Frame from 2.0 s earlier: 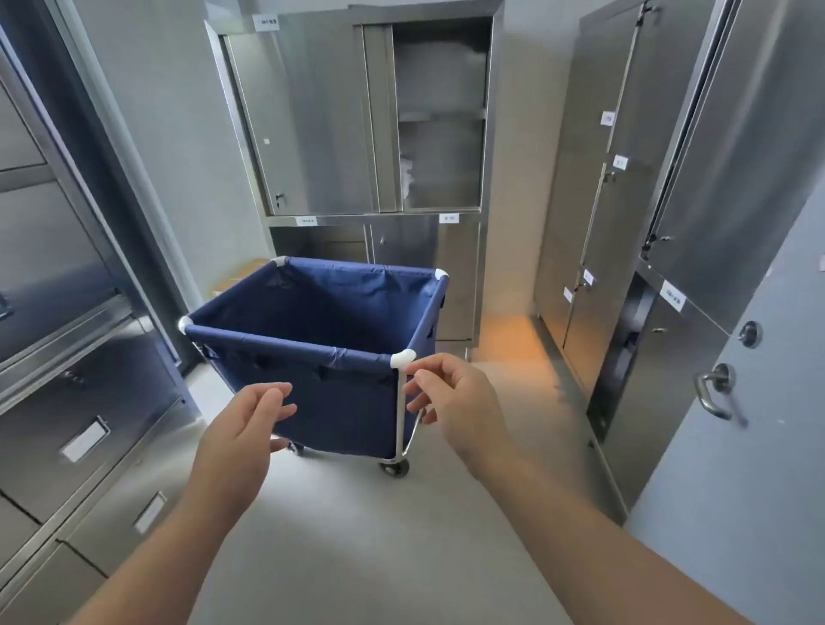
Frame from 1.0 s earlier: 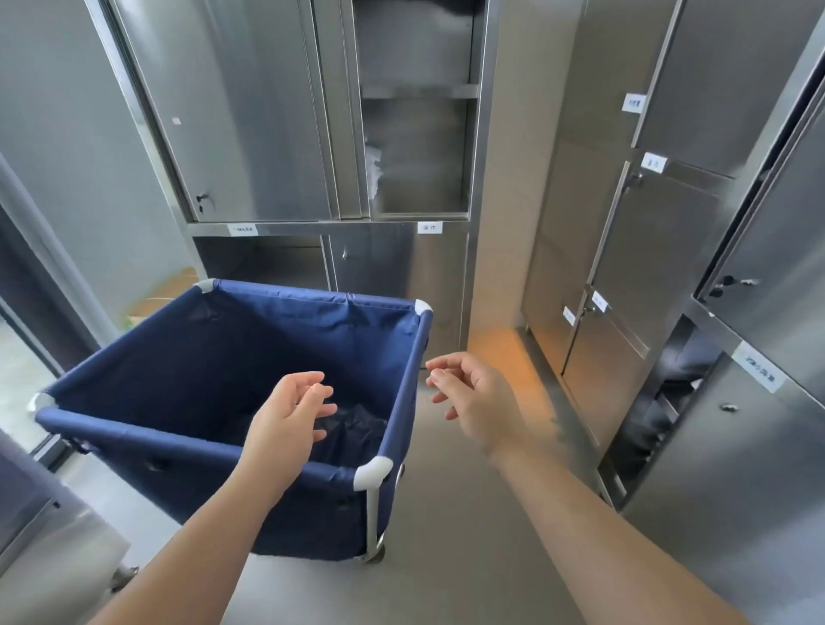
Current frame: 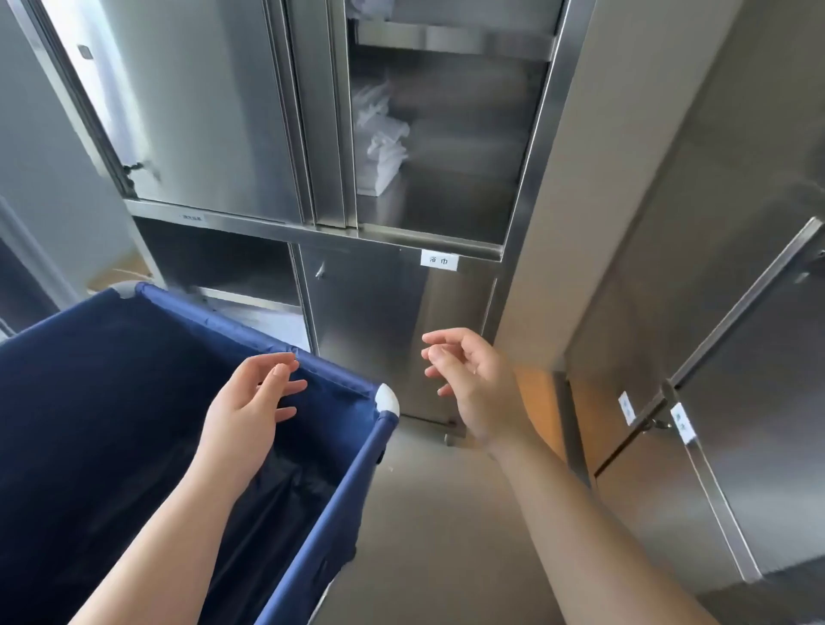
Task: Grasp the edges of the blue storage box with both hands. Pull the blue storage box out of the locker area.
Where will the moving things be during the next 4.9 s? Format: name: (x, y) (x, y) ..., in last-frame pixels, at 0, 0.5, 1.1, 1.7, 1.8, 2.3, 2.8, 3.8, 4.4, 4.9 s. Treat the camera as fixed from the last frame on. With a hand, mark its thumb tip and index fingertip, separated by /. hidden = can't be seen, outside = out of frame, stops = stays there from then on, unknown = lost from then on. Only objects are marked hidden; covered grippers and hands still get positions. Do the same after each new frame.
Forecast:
left hand: (275, 368)/(294, 359) (312, 312)/(321, 304) (299, 298)/(291, 304) (313, 335)/(269, 348) (326, 341)/(281, 365) (322, 373)/(295, 368) (342, 390)/(314, 382) (406, 432)/(365, 427) (443, 462)/(401, 504) (480, 555)/(444, 603)
right hand: (436, 352)/(424, 343) (397, 270)/(389, 272) (321, 265)/(311, 270) (293, 292)/(273, 299) (297, 298)/(277, 306) (305, 332)/(281, 341) (307, 348)/(283, 360) (388, 402)/(332, 396) (397, 395)/(357, 404) (424, 455)/(376, 458)

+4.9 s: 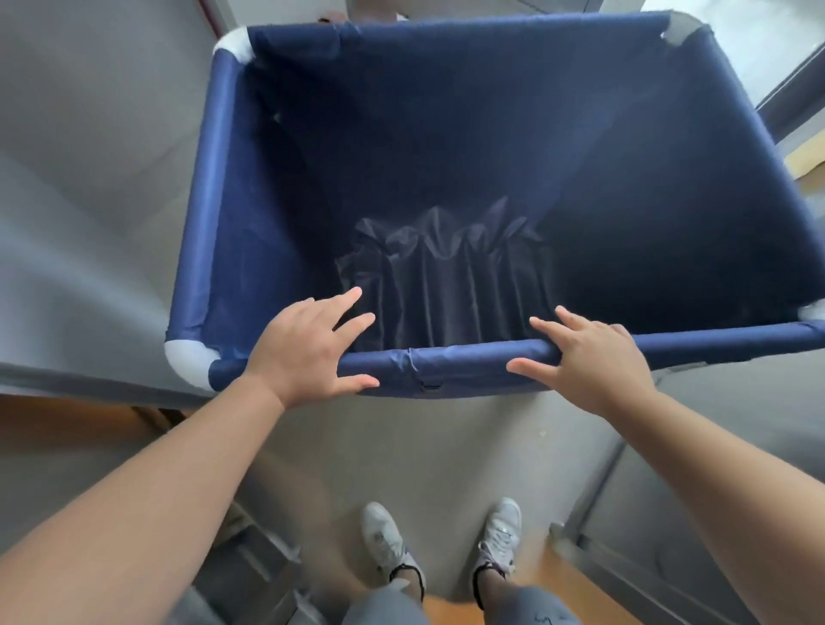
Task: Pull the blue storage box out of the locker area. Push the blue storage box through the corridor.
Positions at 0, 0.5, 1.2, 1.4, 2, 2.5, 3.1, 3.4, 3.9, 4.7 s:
left hand: (373, 378)/(358, 325) (271, 339)/(270, 276) (242, 291)/(203, 265) (220, 290)/(191, 265) (136, 254)/(103, 219) (101, 236)/(71, 218) (43, 217)/(56, 204) (28, 180)/(25, 175) (4, 155)/outside outside
right hand: (512, 358)/(535, 317) (394, 349)/(440, 310) (412, 320)/(429, 292) (392, 323)/(412, 278) (283, 330)/(321, 266) (264, 291)/(295, 241) (233, 236)/(260, 191) (185, 222)/(228, 178) (147, 201)/(194, 159) (87, 172)/(153, 147)

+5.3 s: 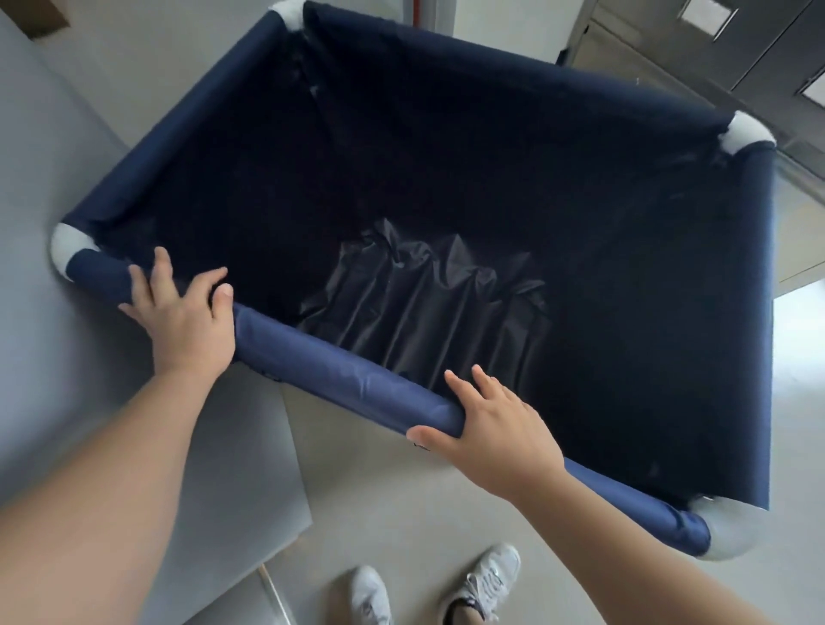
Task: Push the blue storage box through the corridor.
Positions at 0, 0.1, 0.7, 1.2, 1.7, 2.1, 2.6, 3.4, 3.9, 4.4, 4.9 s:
left hand: (219, 288)/(223, 278) (213, 287)/(222, 279) (162, 226)/(138, 217) (202, 214)/(174, 200) (184, 165)/(164, 155) (186, 103)/(177, 104) (142, 69)/(149, 91) (172, 91)/(143, 77) (226, 150)/(205, 110) (166, 87)/(148, 71) (197, 121)/(209, 95)
right hand: (411, 428)/(450, 367) (409, 428)/(446, 374) (324, 389)/(382, 331) (337, 348)/(390, 302) (300, 296)/(362, 262) (277, 221)/(333, 195) (248, 167)/(300, 147) (205, 142)/(239, 124) (273, 148)/(284, 125) (264, 105)/(276, 81) (298, 93)/(295, 87)

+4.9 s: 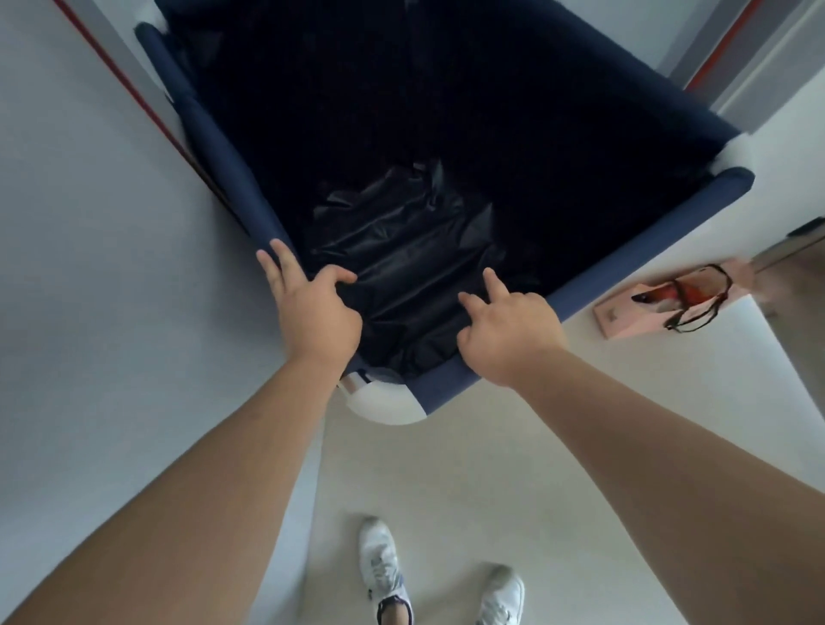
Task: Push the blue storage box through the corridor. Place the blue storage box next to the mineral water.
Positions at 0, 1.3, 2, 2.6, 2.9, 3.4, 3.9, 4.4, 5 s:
left hand: (324, 313)/(352, 277) (388, 212)/(381, 233) (366, 181)/(358, 220) (315, 142)/(307, 112) (317, 109)/(306, 100) (281, 53)/(277, 60) (304, 9)/(304, 24) outside outside
right hand: (465, 317)/(463, 284) (400, 204)/(405, 191) (451, 143)/(459, 156) (435, 116)/(450, 120) (481, 90)/(475, 111) (465, 99)/(440, 78) (470, 67)/(457, 60) (455, 39)/(440, 26) outside/(486, 10)

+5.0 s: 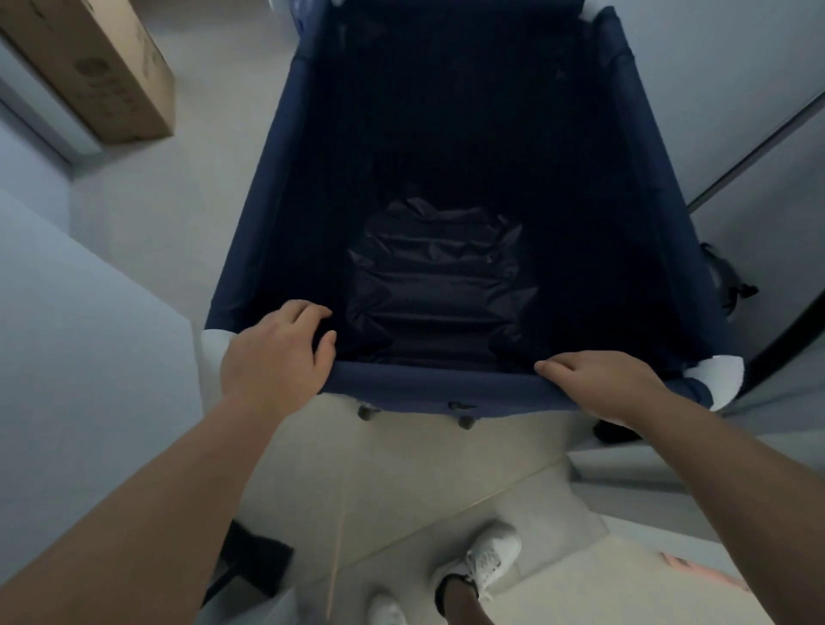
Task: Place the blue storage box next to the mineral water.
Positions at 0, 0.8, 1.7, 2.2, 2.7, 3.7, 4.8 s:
left hand: (328, 332)/(323, 317) (354, 178)/(347, 184) (393, 71)/(386, 83) (425, 29)/(415, 51) (458, 11)/(445, 36) outside/(526, 12) outside
right hand: (541, 368)/(536, 377) (549, 243)/(532, 231) (534, 108)/(545, 136) (558, 59)/(567, 77) (588, 29)/(592, 42) outside outside

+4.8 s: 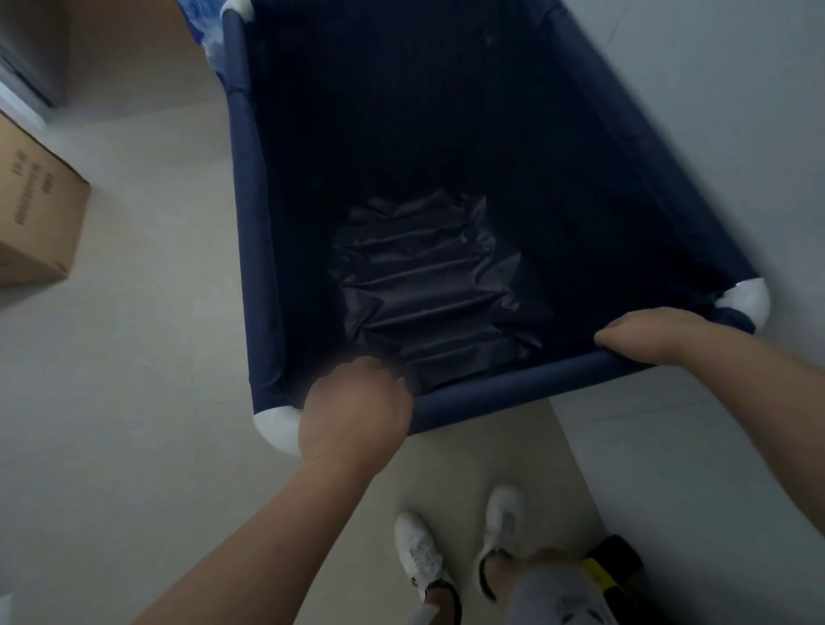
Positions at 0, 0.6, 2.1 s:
left hand: (397, 381)/(386, 395) (382, 397)/(371, 411) (385, 392)/(374, 410)
right hand: (599, 342)/(618, 362) (583, 355)/(600, 367) (591, 333)/(606, 359)

